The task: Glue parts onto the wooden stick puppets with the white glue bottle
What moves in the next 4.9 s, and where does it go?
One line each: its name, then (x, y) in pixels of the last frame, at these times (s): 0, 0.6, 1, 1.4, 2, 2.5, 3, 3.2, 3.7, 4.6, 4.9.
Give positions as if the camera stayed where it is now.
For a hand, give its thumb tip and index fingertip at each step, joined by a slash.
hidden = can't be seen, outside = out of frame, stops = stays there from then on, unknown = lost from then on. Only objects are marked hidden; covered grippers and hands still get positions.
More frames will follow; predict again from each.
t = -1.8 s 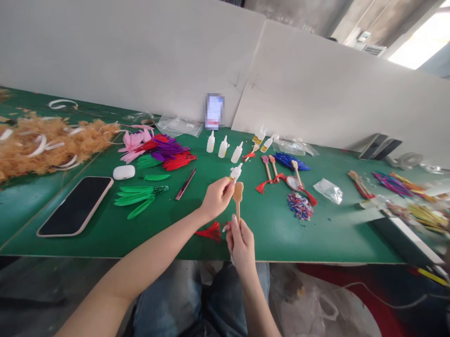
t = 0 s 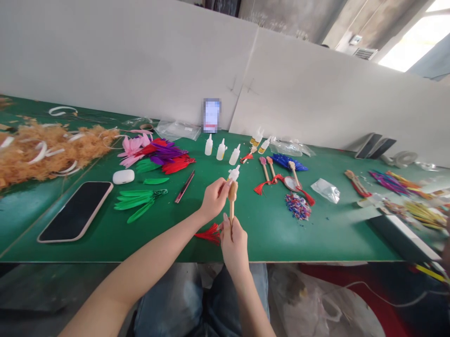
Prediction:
wooden stick with red tassel: (232, 206) (232, 203) (246, 199) (235, 209) (234, 211) (235, 213) (232, 212) (231, 211) (233, 213) (240, 216) (246, 221)
left hand: (230, 181)/(226, 194) (226, 182)/(222, 192) (222, 179)/(217, 192) (234, 187)/(234, 183) (234, 183)/(229, 192) (240, 191)/(234, 193) (234, 182)/(225, 193) (232, 179)/(226, 193) (238, 187)/(230, 194) (236, 194)/(229, 196) (240, 201)/(232, 204)
right hand: (226, 216)/(222, 230) (227, 212)/(221, 226) (241, 206)/(237, 220) (233, 216)/(228, 230) (232, 218)/(227, 233) (232, 219)/(228, 232) (229, 221)/(226, 236) (227, 221)/(225, 236) (231, 220)/(227, 235) (236, 224)/(237, 239) (247, 229)/(248, 246)

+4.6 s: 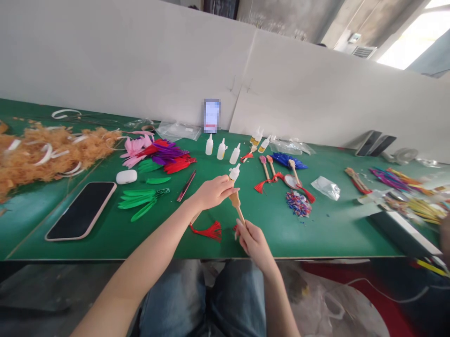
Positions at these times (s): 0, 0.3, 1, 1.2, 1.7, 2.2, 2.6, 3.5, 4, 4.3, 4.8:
wooden stick with red tassel: (240, 213) (247, 218) (249, 220) (249, 221) (258, 223) (246, 222) (246, 223) (246, 222) (247, 226) stops
left hand: (237, 191)/(230, 194) (240, 198)/(232, 201) (242, 201)/(233, 204) (242, 201)/(234, 205) (227, 176)/(221, 186) (241, 196)/(232, 199) (240, 198)/(232, 205) (240, 198)/(231, 203) (236, 192)/(228, 200) (234, 194)/(227, 201) (237, 195)/(227, 202)
right hand: (237, 220)/(238, 236) (248, 225)/(249, 242) (254, 226)/(254, 245) (253, 227)/(254, 247) (262, 230)/(259, 250) (247, 226)/(245, 244) (249, 227)/(249, 248) (247, 223)/(244, 241) (295, 180)/(303, 181) (297, 183)/(299, 182) (288, 179)/(294, 176)

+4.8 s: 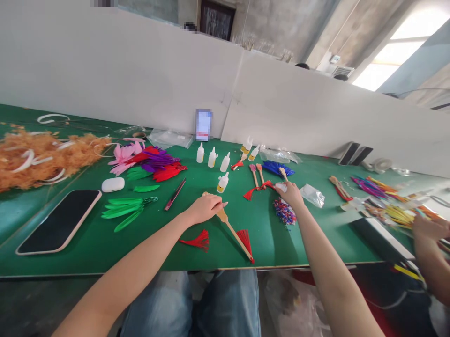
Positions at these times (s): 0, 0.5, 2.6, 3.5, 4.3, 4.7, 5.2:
small round clear plastic dish: (281, 187) (281, 186) hidden (275, 175) (264, 146) (250, 177) (237, 190)
left hand: (226, 204)/(216, 211) (226, 205)/(216, 211) (229, 207)/(222, 209) (254, 177)/(255, 179) (243, 133)/(272, 139) (243, 154)/(260, 155) (227, 165)/(248, 165)

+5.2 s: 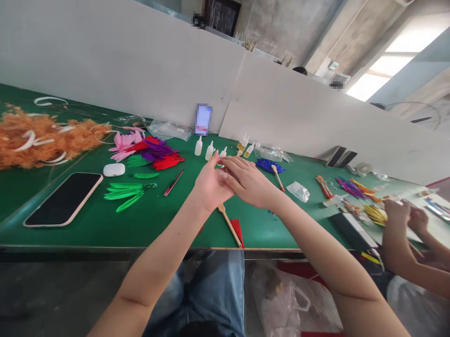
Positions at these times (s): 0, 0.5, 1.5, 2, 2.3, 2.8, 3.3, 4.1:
wooden stick with red tassel: (230, 225) (230, 225) (230, 225) (230, 225) (230, 225) (230, 225) (230, 225) (230, 213)
small round clear plastic dish: (233, 170) (220, 181) (224, 146) (228, 164) (228, 166) (227, 168) stops
left hand: (223, 155)/(242, 156) (213, 155)/(237, 155) (208, 142)/(243, 139) (151, 178)/(159, 168) (141, 200)/(146, 191) (146, 202)/(149, 198) (146, 202)/(149, 198) (194, 199)/(190, 195)
right hand: (223, 173)/(214, 165) (224, 182)/(214, 178) (230, 141)/(215, 148) (230, 157)/(227, 158) (224, 164)/(223, 166) (216, 166)/(217, 163) (231, 160)/(228, 162) (221, 216)/(229, 214)

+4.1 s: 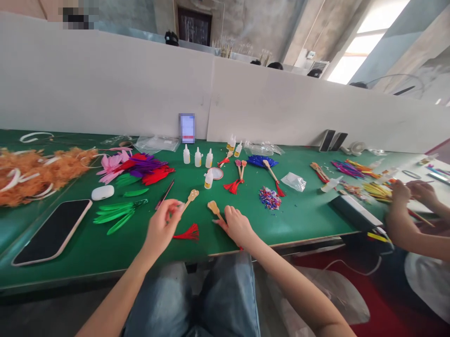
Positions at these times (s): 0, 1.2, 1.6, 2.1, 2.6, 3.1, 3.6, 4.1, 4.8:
wooden stick with red tassel: (220, 217) (199, 188) (197, 192) (198, 197) (199, 199) (199, 202) (197, 202) stops
left hand: (182, 209)/(179, 205) (196, 180)/(189, 190) (192, 177)/(190, 189) (200, 187)/(198, 188) (196, 189)/(193, 190) (193, 189)/(188, 195) (193, 189)/(190, 197) (192, 181)/(187, 190) (194, 185)/(187, 195)
right hand: (217, 221)/(225, 217) (197, 199)/(203, 206) (197, 199)/(202, 207) (200, 202)/(203, 210) stops

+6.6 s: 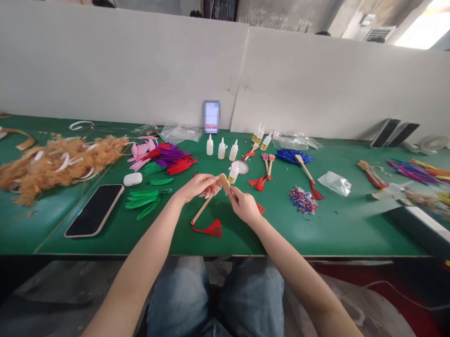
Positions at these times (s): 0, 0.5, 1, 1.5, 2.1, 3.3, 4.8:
left hand: (220, 178)/(217, 189) (214, 183)/(217, 190) (214, 182)/(216, 188) (215, 179)/(219, 186) (217, 186)/(214, 189) (193, 168)/(196, 173) (218, 185)/(222, 183)

